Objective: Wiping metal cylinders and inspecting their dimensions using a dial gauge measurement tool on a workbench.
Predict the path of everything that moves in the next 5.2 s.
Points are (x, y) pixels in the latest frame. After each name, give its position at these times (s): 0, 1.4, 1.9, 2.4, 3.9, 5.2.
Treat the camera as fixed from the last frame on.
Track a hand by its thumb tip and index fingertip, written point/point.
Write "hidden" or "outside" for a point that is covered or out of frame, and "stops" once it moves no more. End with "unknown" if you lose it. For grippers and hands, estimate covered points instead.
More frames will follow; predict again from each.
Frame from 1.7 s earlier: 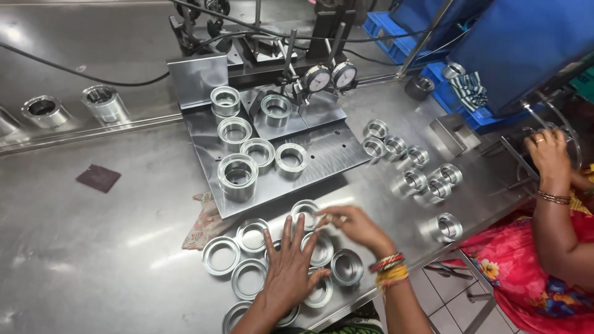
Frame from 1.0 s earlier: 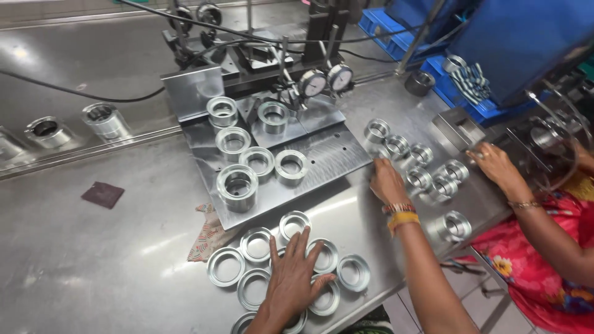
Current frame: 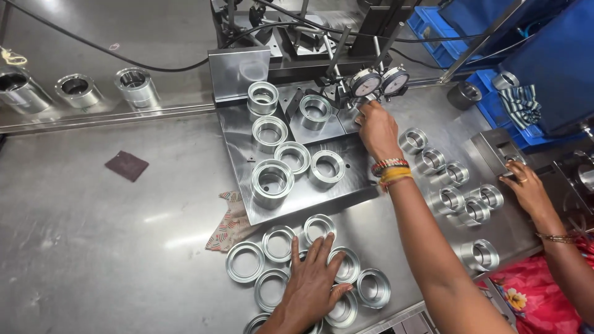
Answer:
shiny metal cylinder: (364, 104) (360, 238) (354, 237) stops
shiny metal cylinder: (449, 199) (449, 199) (451, 195) (451, 204) (413, 249) (366, 268)
shiny metal cylinder: hidden (479, 241) (481, 221) (455, 252) (375, 121) (394, 276)
left hand: (353, 287)/(340, 252) (363, 277)/(364, 240) (425, 214)/(441, 200) (436, 221)/(431, 210) (392, 265)/(399, 261) (358, 299)/(353, 266)
right hand: (359, 118)/(359, 110) (407, 268)/(401, 258) (452, 240)/(473, 221) (432, 261)/(439, 250) (375, 138)/(370, 128) (390, 258)/(388, 263)

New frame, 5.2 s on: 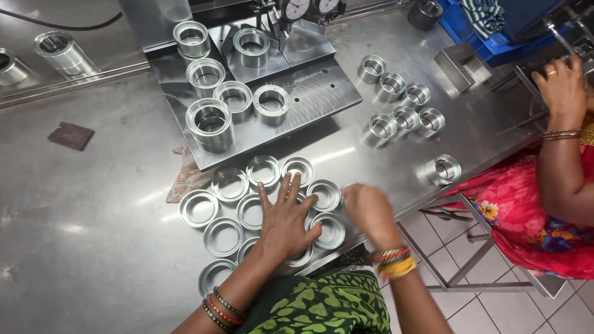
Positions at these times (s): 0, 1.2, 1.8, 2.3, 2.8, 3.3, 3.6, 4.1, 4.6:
shiny metal cylinder: (405, 119) (405, 119) (403, 129) (324, 44) (307, 24) (366, 100) (366, 162) (357, 178) (357, 178)
shiny metal cylinder: (430, 121) (430, 121) (430, 121) (430, 121) (430, 121) (403, 134) (361, 55) (311, 20) (355, 77)
shiny metal cylinder: (353, 202) (360, 213) stops
shiny metal cylinder: (381, 128) (303, 32) (333, 45) (333, 137) (338, 121) stops
left hand: (319, 227)/(313, 201) (307, 120)/(309, 100) (328, 99)/(332, 83) (330, 177)/(321, 176) (312, 65)/(307, 39) (350, 125)/(356, 120) (358, 185)/(359, 175) (309, 84)/(306, 62) (336, 110)/(341, 101)
right hand: (349, 187)/(350, 192) (311, 57)/(302, 47) (389, 140)/(397, 130) (333, 68)/(323, 56) (317, 52)/(310, 37) (394, 145)/(400, 141) (361, 82)/(360, 67) (313, 53)/(303, 44) (388, 104)/(390, 85)

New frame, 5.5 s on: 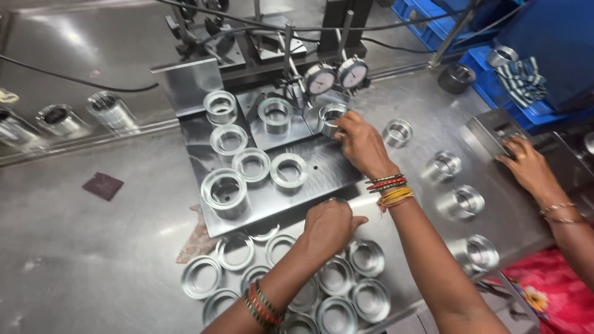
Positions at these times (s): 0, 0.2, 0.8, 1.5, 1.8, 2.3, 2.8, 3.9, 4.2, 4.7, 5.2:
shiny metal cylinder: (398, 132) (398, 132) (405, 140) (334, 119) (331, 102) (368, 143) (400, 231) (389, 241) stops
shiny metal cylinder: (333, 117) (328, 101) (343, 119) (346, 197) (347, 226) stops
shiny metal cylinder: (445, 165) (445, 165) (445, 165) (445, 165) (445, 165) (442, 165) (377, 130) (387, 166) (376, 195) (372, 216) (372, 216)
shiny metal cylinder: (366, 257) (366, 257) (366, 257) (366, 257) (366, 257) (366, 257) (366, 257) (366, 257) (366, 257) (373, 261) (356, 266)
shiny metal cylinder: (336, 204) (324, 209) stops
shiny metal cylinder: (467, 200) (467, 200) (467, 200) (467, 200) (467, 200) (467, 200) (467, 200) (442, 203) (430, 220) (341, 132) (320, 109)
left hand: (365, 220)/(339, 217) (339, 169)/(332, 165) (346, 142)/(348, 136) (387, 226)/(359, 226) (332, 148)/(329, 128) (358, 165)/(365, 157) (411, 252)/(387, 237) (379, 186)/(377, 174) (385, 214)/(378, 205) (371, 268)/(365, 258) outside/(215, 331)
right hand: (339, 134)/(334, 125) (338, 121)/(325, 110) (400, 156)/(401, 140) (343, 135)/(333, 126) (333, 123)/(323, 107) (428, 177)/(434, 165) (381, 145)/(382, 138) (432, 220)/(434, 206) (417, 225)/(425, 219) (352, 147)/(346, 141) (315, 122)/(316, 116)

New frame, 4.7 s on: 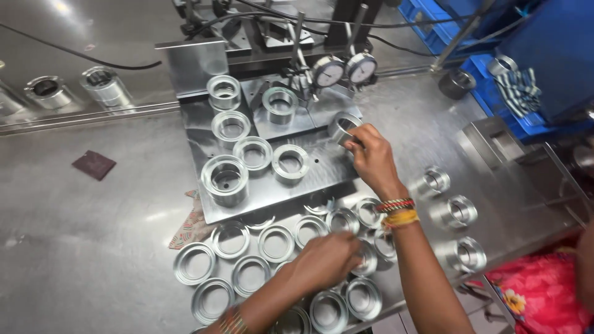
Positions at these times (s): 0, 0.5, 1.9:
shiny metal cylinder: (363, 258) (344, 261) (344, 261)
shiny metal cylinder: (345, 127) (326, 102) (364, 253)
left hand: (360, 264)/(355, 254) (192, 331)/(198, 312) outside/(154, 324)
right hand: (354, 143)/(348, 137) (319, 115)/(320, 109) (374, 271)/(368, 260)

